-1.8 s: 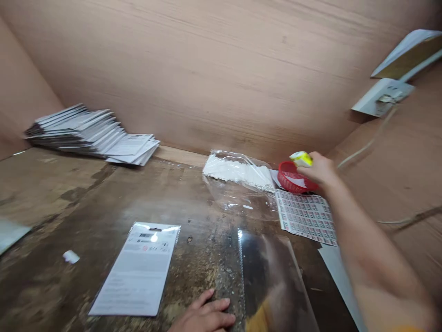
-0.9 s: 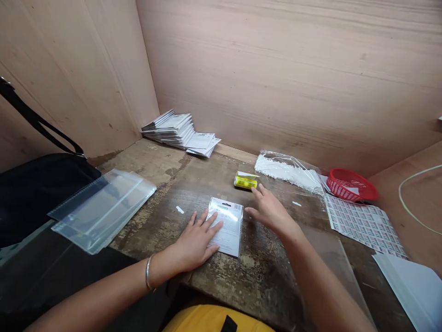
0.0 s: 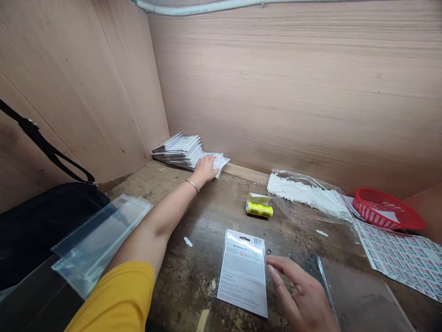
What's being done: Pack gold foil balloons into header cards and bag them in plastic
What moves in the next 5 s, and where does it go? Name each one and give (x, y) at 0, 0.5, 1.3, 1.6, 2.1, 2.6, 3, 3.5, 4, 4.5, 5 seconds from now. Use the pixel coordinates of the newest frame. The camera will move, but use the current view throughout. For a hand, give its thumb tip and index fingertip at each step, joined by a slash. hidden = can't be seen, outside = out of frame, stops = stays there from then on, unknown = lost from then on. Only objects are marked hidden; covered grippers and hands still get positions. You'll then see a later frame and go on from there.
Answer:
stack of white balloon packets: (215, 162) (217, 163) (216, 163) (216, 163) (240, 159) (250, 274) (248, 275) (266, 297) (263, 286) (259, 276) (255, 278)
left hand: (218, 169)/(215, 158) (215, 167)/(216, 165) (213, 173)/(216, 172) (213, 172)/(215, 172) (228, 179)/(237, 171) (229, 255)/(219, 222) (247, 253)/(242, 241) (262, 309)/(258, 287) (255, 301)/(235, 251) (229, 246)/(238, 254) (222, 238)/(236, 240)
right hand: (271, 269)/(264, 263) (256, 282)/(248, 268) (257, 283)/(245, 269) (256, 282)/(245, 268) (274, 251)/(268, 230) (259, 265)/(256, 256) (259, 269)/(261, 253) (270, 317)/(262, 294) (267, 307)/(263, 270) (264, 300)/(260, 263) (287, 302)/(285, 295)

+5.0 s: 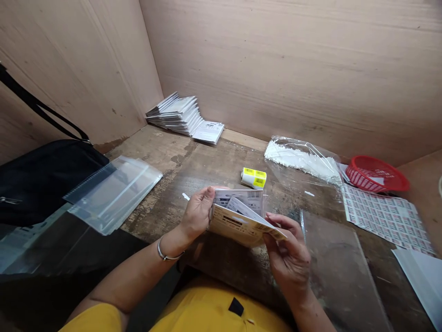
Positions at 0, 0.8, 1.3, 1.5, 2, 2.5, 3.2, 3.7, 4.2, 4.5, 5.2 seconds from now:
stack of white balloon packets: (242, 219) (239, 217) (253, 222) (247, 208) (241, 232) (247, 235) (242, 216) stops
small bunch of white balloon packets: (209, 132) (209, 132) (209, 132) (209, 132) (209, 132) (209, 132) (211, 126) (210, 127) (209, 125) (212, 125) (211, 122)
left hand: (214, 187)/(227, 192) (229, 217)/(227, 202) (245, 227)/(239, 217) (252, 237)/(226, 188) (238, 222)/(239, 213) (215, 164)/(220, 154) (208, 133)/(215, 127) (206, 129)/(219, 124) (204, 130)/(217, 123) (210, 140)/(215, 137) (207, 134)/(216, 130)
right hand: (266, 235)/(264, 230) (262, 221)/(267, 214) (244, 232)/(240, 223) (252, 225)/(247, 217) (250, 224)/(244, 217) (254, 224)/(256, 225) (216, 130)/(216, 132) (216, 130)/(217, 132) (217, 128)/(217, 126) (216, 134)/(215, 135) (218, 131)/(218, 133)

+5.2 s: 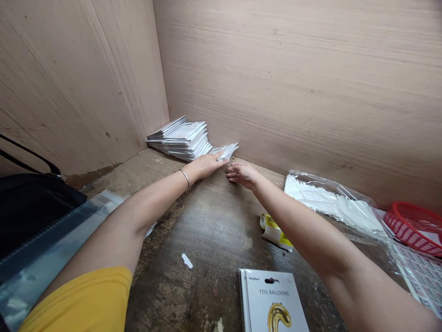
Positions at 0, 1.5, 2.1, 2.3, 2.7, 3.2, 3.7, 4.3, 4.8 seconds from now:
stack of white balloon packets: (273, 305) (273, 305) (273, 305) (273, 305) (273, 305) (273, 305) outside outside outside
small bunch of white balloon packets: (224, 153) (299, 266) (318, 278) outside outside outside hidden hidden hidden
single white balloon packet with gold C: hidden (177, 127) (246, 107) (308, 287) outside outside outside hidden hidden
left hand: (216, 164)/(227, 160) (187, 137)/(188, 135) (202, 122)/(201, 111) (261, 256)/(253, 240) (276, 309)/(260, 268) outside/(303, 299) outside/(265, 297) outside outside
right hand: (230, 162)/(228, 164) (313, 254)/(289, 235) (316, 271)/(299, 251) (330, 309)/(311, 268) outside/(343, 324) outside/(328, 330) outside outside outside

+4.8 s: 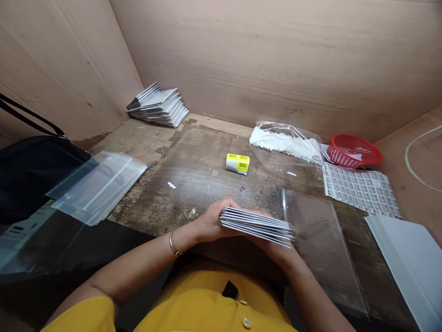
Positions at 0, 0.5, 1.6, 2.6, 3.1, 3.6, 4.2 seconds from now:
stack of white balloon packets: (256, 227) (247, 198) (263, 219) outside outside (359, 296) (239, 259)
clear plastic bag: (318, 240) (318, 240) (318, 240) (326, 244) (328, 249) (224, 217) (207, 191)
right hand: (245, 231)/(243, 214) (253, 216)/(250, 208) (248, 228)/(249, 218) outside outside (375, 276)/(357, 256) (253, 230)/(246, 220)

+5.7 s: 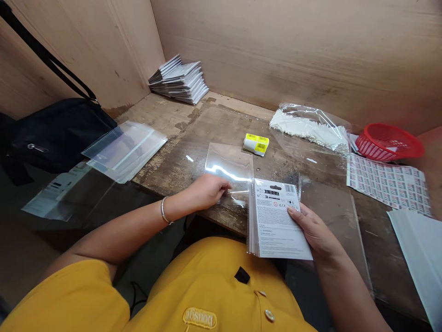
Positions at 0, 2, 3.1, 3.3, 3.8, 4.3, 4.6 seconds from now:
stack of white balloon packets: (278, 219) hidden (250, 205) (252, 208) (257, 208) (257, 205) (252, 186)
clear plastic bag: (230, 173) (215, 148) (250, 126) (268, 121) (257, 129) (247, 138) (244, 113)
left hand: (222, 190)/(230, 192) (221, 178)/(240, 171) (222, 155)/(213, 129) (232, 157)/(231, 159) (224, 171)/(222, 171) (224, 187)/(223, 176) (244, 167)/(239, 156)

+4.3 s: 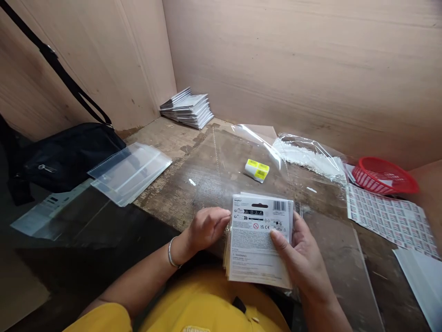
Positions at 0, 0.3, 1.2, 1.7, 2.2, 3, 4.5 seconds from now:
stack of white balloon packets: (260, 240) (255, 220) (248, 196) (253, 203) (257, 218) (260, 207) (260, 202)
clear plastic bag: (250, 171) (248, 149) (250, 192) (257, 205) (257, 225) (259, 214) (259, 209)
left hand: (226, 218)/(226, 208) (248, 204)/(242, 188) (239, 211)/(239, 188) (238, 213)/(240, 202) (251, 237)/(250, 221) (256, 275)/(261, 252) (262, 281)/(265, 251)
right hand: (275, 229)/(276, 207) (265, 226)/(279, 200) (252, 216)/(252, 215) (252, 213)/(249, 207) (277, 236)/(268, 227) (266, 234)/(264, 229) (265, 221)/(261, 213)

